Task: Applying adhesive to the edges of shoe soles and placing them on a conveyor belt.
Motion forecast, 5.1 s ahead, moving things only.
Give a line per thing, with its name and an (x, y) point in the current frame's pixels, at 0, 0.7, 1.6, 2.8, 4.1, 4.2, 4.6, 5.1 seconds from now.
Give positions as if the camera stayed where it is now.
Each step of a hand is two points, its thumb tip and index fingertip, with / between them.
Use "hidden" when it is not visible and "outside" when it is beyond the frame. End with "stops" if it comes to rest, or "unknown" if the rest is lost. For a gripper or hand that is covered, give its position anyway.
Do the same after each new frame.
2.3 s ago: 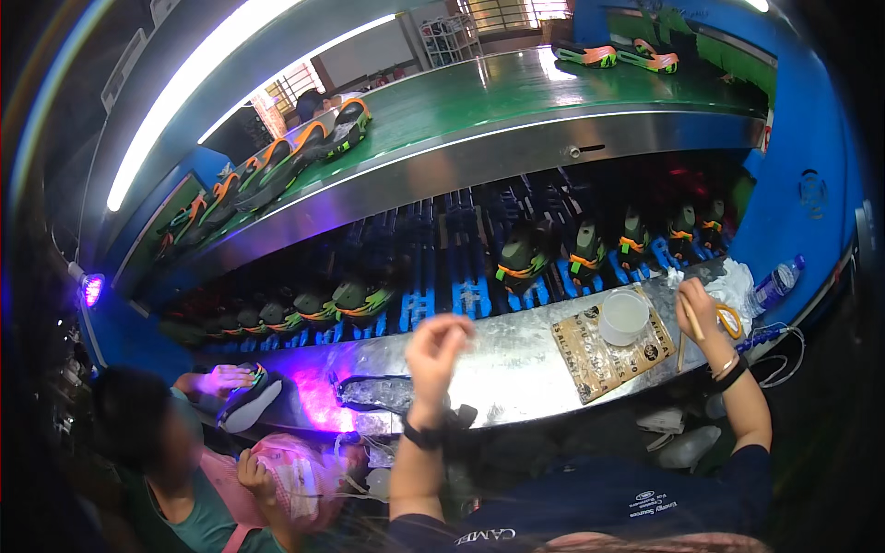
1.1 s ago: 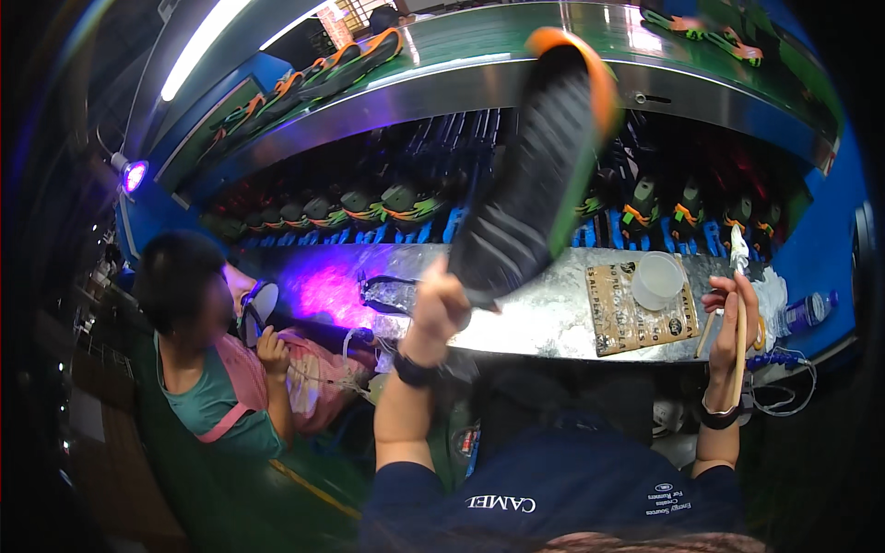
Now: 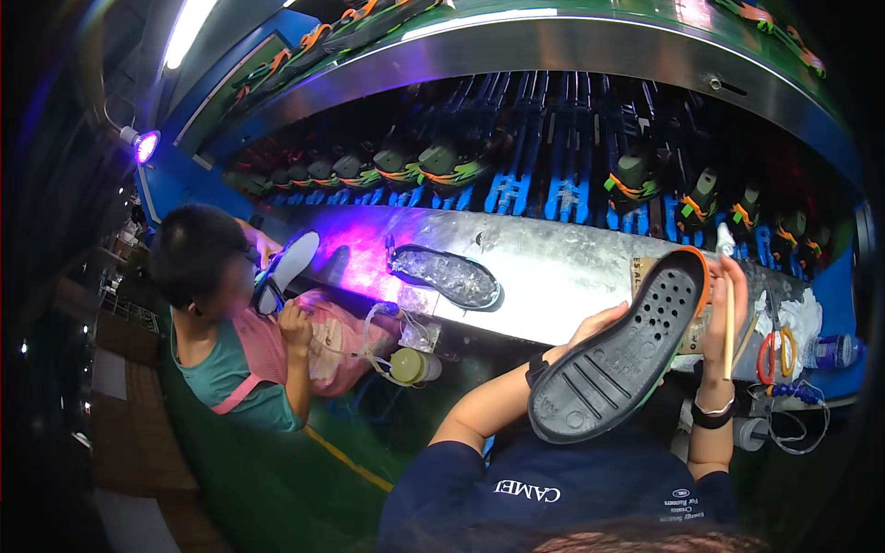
wooden-handled glue brush with white tip: (727, 304) (773, 320) (763, 293) (729, 285) (739, 324) (739, 311) (733, 302) (713, 334)
black shoe sole with orange and green trim: (619, 353) (587, 332) (605, 325) (624, 347) (632, 345) (631, 346) (629, 341) (624, 327)
left hand: (622, 297)/(666, 334) (570, 295)/(613, 315) (593, 280)/(628, 303) (622, 291)/(652, 317) (636, 292)/(640, 274) (637, 294)/(641, 276) (635, 292)/(636, 263) (631, 288)/(622, 235)
right hand: (722, 281)/(722, 258) (749, 311)/(749, 309) (740, 280)/(738, 280) (697, 277)/(699, 271) (702, 308)/(704, 307) (705, 298)/(708, 297) (696, 290)/(697, 287) (674, 315)/(675, 314)

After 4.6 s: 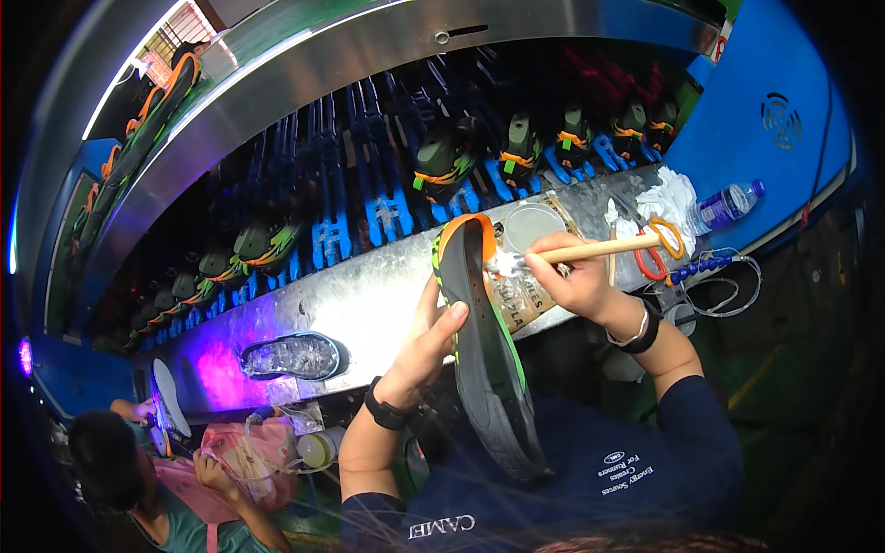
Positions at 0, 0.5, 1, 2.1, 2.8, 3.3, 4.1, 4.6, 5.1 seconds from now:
wooden-handled glue brush with white tip: (581, 252) (573, 295) (582, 336) (680, 284) (673, 274) (666, 268) (676, 254) (585, 208) (590, 227)
black shoe sole with orange and green trim: (487, 346) (475, 332) (458, 310) outside outside outside outside hidden hidden
black shoe sole with orange and green trim: hidden hidden hidden (161, 76) (161, 76) (155, 82) (123, 47) (402, 292) (393, 273)
left hand: (462, 304)/(457, 265) (456, 300)/(430, 245) (441, 282)/(418, 229) outside (163, 107)/(123, 133) (146, 119)/(132, 144) (136, 78)/(113, 79) (335, 329)/(405, 285) (380, 321)/(366, 272)
right hand: (532, 261)/(532, 258) (518, 301)/(519, 299) (532, 339)/(538, 337) (649, 287)/(649, 287) (644, 270)/(644, 271) (632, 269)/(631, 269) (636, 253)/(637, 256) (561, 220)/(566, 222) (564, 239)/(566, 238)

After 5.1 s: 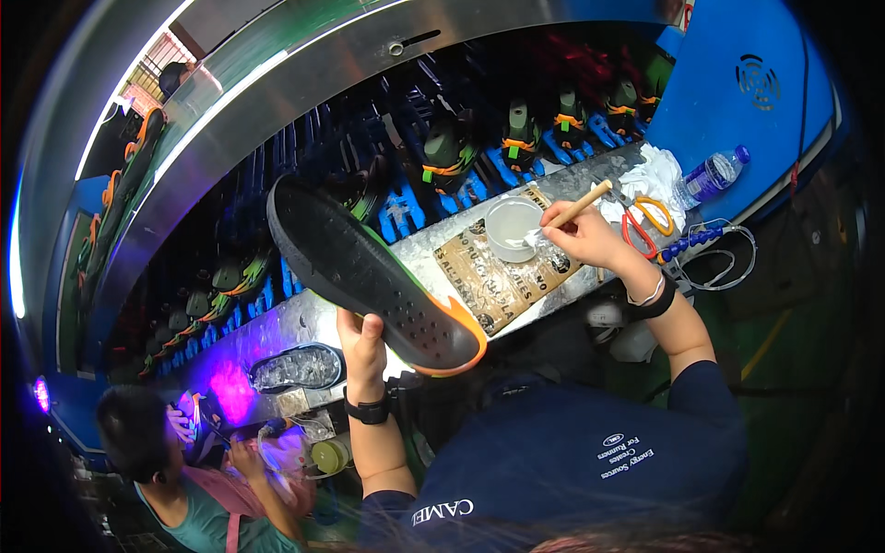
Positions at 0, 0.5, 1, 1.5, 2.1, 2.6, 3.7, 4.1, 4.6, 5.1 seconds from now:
wooden-handled glue brush with white tip: (571, 212) (588, 223) (561, 246) (565, 262) (569, 248) (559, 251) (538, 254) (540, 244) (529, 222) (574, 241)
black shoe sole with orange and green trim: (373, 276) (380, 251) (388, 249) (370, 271) (368, 258) (381, 249) (414, 253) (429, 264) (440, 270) (450, 260)
left hand: (370, 321)/(357, 277) (424, 315)/(377, 262) (440, 325)/(395, 265) (449, 331)/(398, 283) (439, 321)/(393, 277) (419, 308)/(380, 258) (419, 293)/(401, 248) (436, 309)/(412, 255) (450, 323)/(417, 257) (461, 303)/(429, 244)
right hand: (546, 226)/(549, 225) (542, 252)/(542, 249) (511, 274)/(512, 269) (518, 288)/(519, 287) (523, 275)/(524, 274) (516, 280)/(516, 278) (491, 278)/(492, 276) (486, 258)/(489, 256) (474, 229)/(476, 229) (515, 247)/(515, 246)

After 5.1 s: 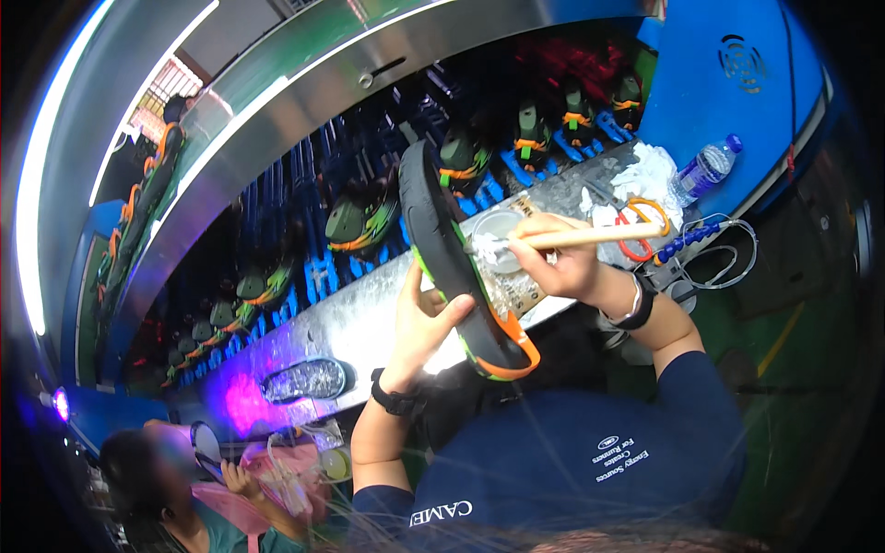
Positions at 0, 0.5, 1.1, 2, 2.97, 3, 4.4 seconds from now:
wooden-handled glue brush with white tip: (571, 238) (732, 261) (693, 233) (649, 224) (549, 209) (547, 210) (525, 244)
black shoe sole with orange and green trim: (460, 263) outside outside outside hidden hidden hidden
black shoe sole with orange and green trim: hidden (141, 166) (141, 166) (122, 183) (364, 346) (366, 347) (335, 273)
left hand: (471, 300)/(440, 247) outside (174, 192)/(156, 190) (77, 212)/(59, 226) (320, 338)/(368, 306) (329, 338)/(381, 310) (401, 333)/(368, 281)
right hand: (517, 246)/(517, 245) (705, 250)/(705, 245) (671, 226)/(668, 222) (622, 223)/(620, 221) (524, 226)/(528, 224) (523, 226)/(527, 225) (483, 275)/(478, 269)

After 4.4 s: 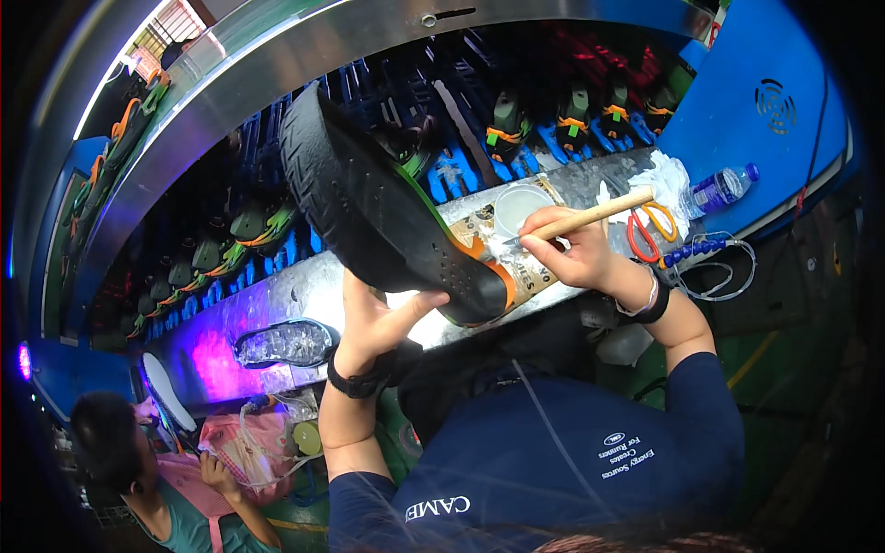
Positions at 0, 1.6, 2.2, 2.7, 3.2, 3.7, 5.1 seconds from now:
wooden-handled glue brush with white tip: (577, 221) (570, 206) (565, 247) (560, 234) (552, 219) (684, 223) (682, 234)
black shoe sole with orange and green trim: (391, 214) (392, 210) (401, 219) (420, 229) (438, 237) (463, 267) outside
left hand: (446, 295)/(414, 232) (411, 263)/(382, 195) (409, 270)/(392, 200) (436, 285)/(412, 212) (453, 300)/(426, 212) (440, 282)/(449, 223) (141, 138)/(128, 154)
right hand: (528, 245)/(524, 238) (520, 234)/(522, 232) (504, 257)/(508, 254) (496, 229)/(498, 221) (484, 208)/(488, 196) (639, 214)/(641, 201) (652, 223)/(652, 223)

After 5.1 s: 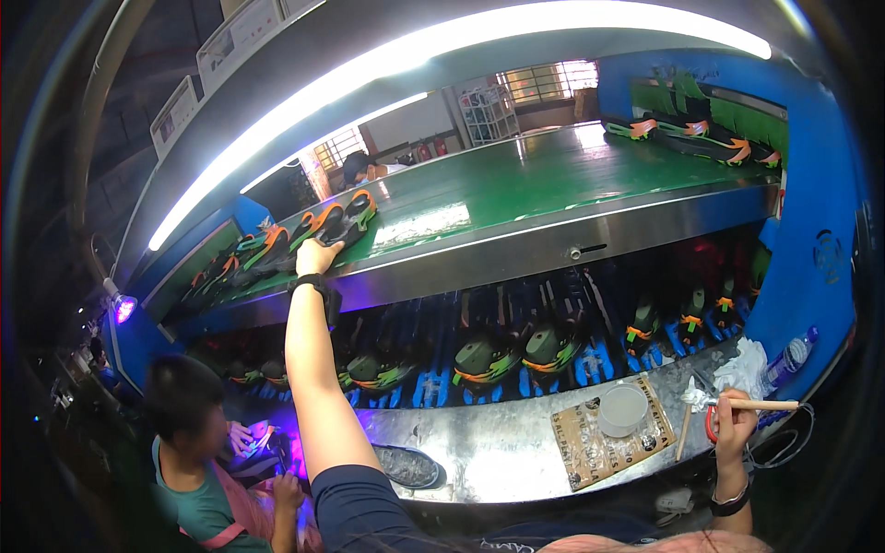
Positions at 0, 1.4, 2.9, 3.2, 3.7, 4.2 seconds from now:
wooden-handled glue brush with white tip: (744, 404) (662, 385) (637, 410) (638, 410) (645, 415) (648, 403)
black shoe sole with orange and green trim: (346, 225) (492, 421) (532, 491) (531, 491) (544, 489) (541, 489)
left hand: (346, 248)/(327, 252) (443, 441)/(509, 408) (529, 450)/(561, 456) (531, 449)/(562, 455) (540, 441)/(566, 443) (538, 445)/(559, 438)
right hand: (723, 399)/(723, 399) (640, 395)/(643, 393) (607, 417)/(607, 410) (608, 413)/(610, 408) (607, 429)/(610, 429) (614, 409)/(615, 408)

